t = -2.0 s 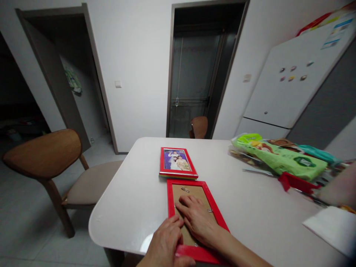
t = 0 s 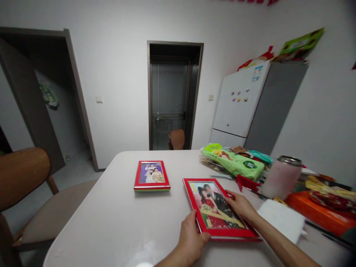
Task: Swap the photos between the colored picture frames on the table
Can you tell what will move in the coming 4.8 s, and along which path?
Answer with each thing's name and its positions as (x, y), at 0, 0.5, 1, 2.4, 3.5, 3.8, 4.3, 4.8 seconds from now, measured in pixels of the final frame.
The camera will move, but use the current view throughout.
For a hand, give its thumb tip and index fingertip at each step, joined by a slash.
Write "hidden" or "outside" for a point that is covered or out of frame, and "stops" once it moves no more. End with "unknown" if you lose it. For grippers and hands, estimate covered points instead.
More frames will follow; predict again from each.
red picture frame with photo of couple in red and black: (216, 206) (210, 205) stops
red picture frame for the purple wedding photo: (152, 174) (152, 174) (149, 181) (149, 238) (148, 231) (147, 233) (148, 231) (154, 217)
brown backing board of red frame: hidden hidden hidden (146, 238) (145, 231) (143, 232) (145, 230) (130, 221)
left hand: (208, 236)/(203, 209) (185, 219)/(179, 201) (140, 195)/(141, 193) (150, 264)/(153, 235) (128, 244)/(130, 218) (127, 243)/(129, 218) (129, 240)/(129, 219) (121, 218)/(125, 221)
right hand: (224, 196)/(223, 190) (207, 190)/(204, 185) (152, 200)/(150, 195) (170, 228)/(164, 217) (147, 208)/(145, 205) (149, 231)/(142, 219) (153, 250)/(148, 231) (147, 235)/(142, 217)

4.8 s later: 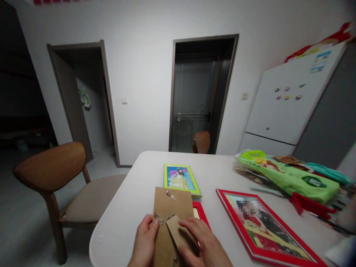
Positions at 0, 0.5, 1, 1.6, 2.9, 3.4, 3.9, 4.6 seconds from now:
red picture frame for the purple wedding photo: (195, 226) (190, 237) (192, 232) (191, 236) stops
brown backing board of red frame: (174, 226) (133, 237) stops
purple wedding photo with cream paper back: hidden (189, 237) (175, 237) (159, 238) (202, 237) (196, 240) (193, 240) (193, 237)
left hand: (160, 220)/(162, 223) (124, 219)/(123, 211) unknown
right hand: (189, 244)/(181, 223) (212, 232)/(209, 212) (204, 219)/(206, 203) (214, 229)/(213, 218) (209, 225)/(202, 211) (206, 224)/(198, 218) (208, 233)/(206, 222) (207, 233)/(206, 224)

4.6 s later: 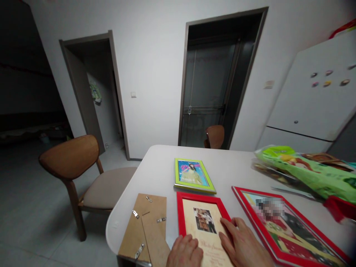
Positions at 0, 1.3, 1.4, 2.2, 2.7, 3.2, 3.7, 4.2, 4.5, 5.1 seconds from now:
brown backing board of red frame: (146, 226) (147, 228) (147, 228) (210, 231) (209, 233) (209, 233) (208, 234) stops
left hand: outside/(202, 251) (136, 259)/(138, 232) (142, 261)/(140, 231) outside/(206, 252) outside/(205, 258) outside outside outside outside outside
right hand: (223, 230)/(221, 220) outside/(150, 231) (160, 264)/(153, 229) unknown

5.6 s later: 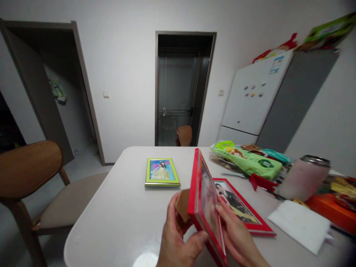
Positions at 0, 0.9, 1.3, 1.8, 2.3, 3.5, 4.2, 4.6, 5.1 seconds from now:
red picture frame for the purple wedding photo: (205, 202) (228, 202) stops
purple wedding photo with cream paper back: (208, 203) (228, 202) stops
lime green picture frame: (162, 171) (162, 171) (159, 179) (170, 201) (166, 232) (162, 226) stops
brown backing board of green frame: hidden hidden hidden (152, 203) (158, 234) (153, 227) stops
blue photo of woman in gown with cream paper back: (162, 171) (162, 171) (158, 178) hidden hidden hidden hidden hidden hidden
left hand: (208, 239)/(182, 199) (176, 208)/(169, 198) (153, 196)/(153, 195) (172, 242)/(172, 218) outside/(188, 256) (140, 240)/(142, 215) stops

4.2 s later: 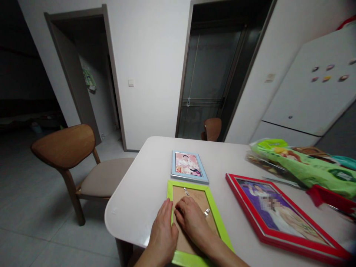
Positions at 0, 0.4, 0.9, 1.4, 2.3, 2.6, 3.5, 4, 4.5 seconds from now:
lime green picture frame: (195, 220) (193, 219) (194, 220) (197, 226) (203, 222) (205, 221) (201, 220) stops
brown backing board of green frame: (195, 220) (192, 219) (194, 220) (194, 212) (145, 213) stops
blue photo of woman in gown with cream paper back: hidden hidden hidden hidden (202, 219) (189, 199) (169, 214) (177, 193) (208, 225)
left hand: (172, 226)/(172, 203) (170, 227)/(171, 202) (172, 227)/(171, 202) (181, 209)/(178, 203) (212, 255)/(204, 211) (185, 226)/(186, 196) (164, 242)/(166, 216) (173, 210)/(175, 194) (184, 242)/(182, 214)
right hand: (177, 210)/(176, 215) (187, 192)/(184, 192) (196, 224)/(194, 211) (204, 224)/(195, 208) (220, 210)/(221, 190) (220, 208)/(222, 190) (194, 209)/(193, 195) (188, 194)/(184, 188) (217, 211)/(208, 196)

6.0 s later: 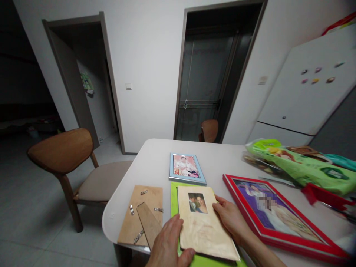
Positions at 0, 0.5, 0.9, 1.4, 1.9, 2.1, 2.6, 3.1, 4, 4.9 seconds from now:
lime green picture frame: (199, 222) (198, 222) (199, 223) (199, 223) (195, 219) (196, 218) (196, 220) (196, 219) (196, 219) (199, 211)
brown backing board of green frame: (144, 214) (144, 214) (144, 216) (193, 225) (198, 219) (198, 217) (197, 219) (197, 218) (196, 219) (203, 213)
left hand: (187, 253)/(184, 221) (183, 264)/(179, 224) (129, 245)/(133, 216) (191, 264)/(184, 226) (200, 259)/(194, 233) outside/(194, 238) outside/(192, 241) outside/(191, 247) outside/(190, 250) (203, 254)/(198, 239)
right hand: (213, 206)/(203, 194) (208, 202)/(209, 196) (148, 251)/(148, 221) (215, 253)/(200, 231) (212, 228)/(206, 217) (214, 217)/(207, 213) (216, 226)/(207, 218) (210, 261)/(197, 246) (187, 201)/(182, 200) (227, 198)/(219, 195)

